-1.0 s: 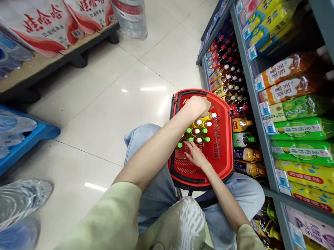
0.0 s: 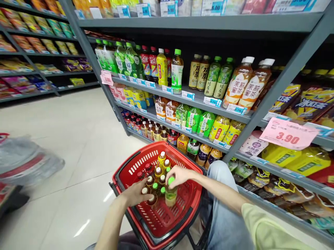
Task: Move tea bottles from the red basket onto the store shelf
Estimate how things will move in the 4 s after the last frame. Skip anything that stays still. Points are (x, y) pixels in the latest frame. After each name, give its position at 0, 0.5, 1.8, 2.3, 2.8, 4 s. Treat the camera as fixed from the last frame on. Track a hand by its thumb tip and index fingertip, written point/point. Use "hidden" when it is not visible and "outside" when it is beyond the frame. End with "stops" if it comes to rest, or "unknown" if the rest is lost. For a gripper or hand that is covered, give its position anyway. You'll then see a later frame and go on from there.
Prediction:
green tea bottle with green cap: (171, 192) (179, 167) (189, 183) (190, 185) (190, 185) (192, 180)
left hand: (151, 195)/(152, 178) (176, 185)/(173, 173) (186, 188)/(193, 192) (187, 189)/(196, 197) (189, 197)/(195, 195) (197, 194)/(194, 187)
right hand: (170, 189)/(167, 186) (191, 149)/(189, 149) (182, 159)/(184, 160) (181, 162)/(183, 162) (181, 162)/(183, 162) (187, 159)/(188, 159)

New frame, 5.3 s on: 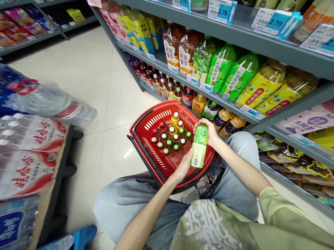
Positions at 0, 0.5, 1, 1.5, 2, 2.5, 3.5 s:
left hand: (193, 148)/(201, 150) (197, 157)/(200, 151) (198, 157)/(197, 150) (200, 154)/(199, 149) (200, 151)/(201, 149) (200, 152)/(199, 150) (201, 158)/(198, 152)

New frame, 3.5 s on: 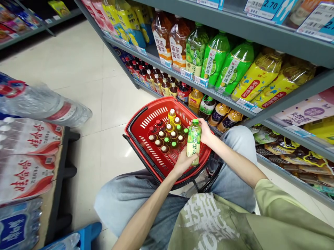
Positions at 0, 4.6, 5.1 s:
green tea bottle with green cap: (194, 142) outside outside
right hand: (197, 119)/(194, 120) outside outside

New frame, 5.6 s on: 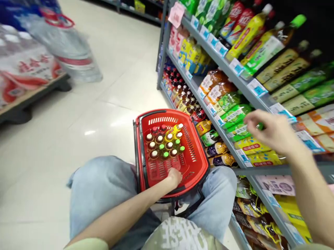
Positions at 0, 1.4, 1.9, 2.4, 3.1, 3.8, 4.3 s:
green tea bottle with green cap: (180, 153) (180, 159) (184, 165) (194, 145) (209, 156) (202, 152) (204, 154)
left hand: (177, 181)/(180, 179) (181, 177)/(183, 173) (173, 163)/(178, 152) (184, 155)/(183, 145) (209, 164)/(206, 163) (199, 165)/(195, 160) (198, 158)/(198, 157)
right hand: (249, 124)/(244, 123) (183, 160)/(181, 156) (183, 162)/(184, 158) (209, 140)/(210, 135) (212, 144)/(202, 145) (200, 145)/(200, 142) (209, 143)/(199, 143)

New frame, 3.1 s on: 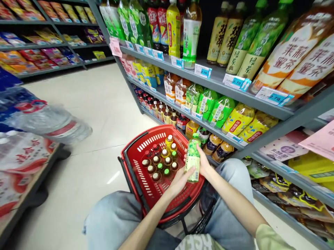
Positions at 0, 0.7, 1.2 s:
green tea bottle with green cap: (193, 159) (185, 158) (187, 160)
left hand: (195, 167)/(198, 165) (190, 171)/(188, 166) (185, 165)/(189, 162)
right hand: (195, 143)/(187, 150) (180, 152)/(183, 148) (189, 145)/(182, 150)

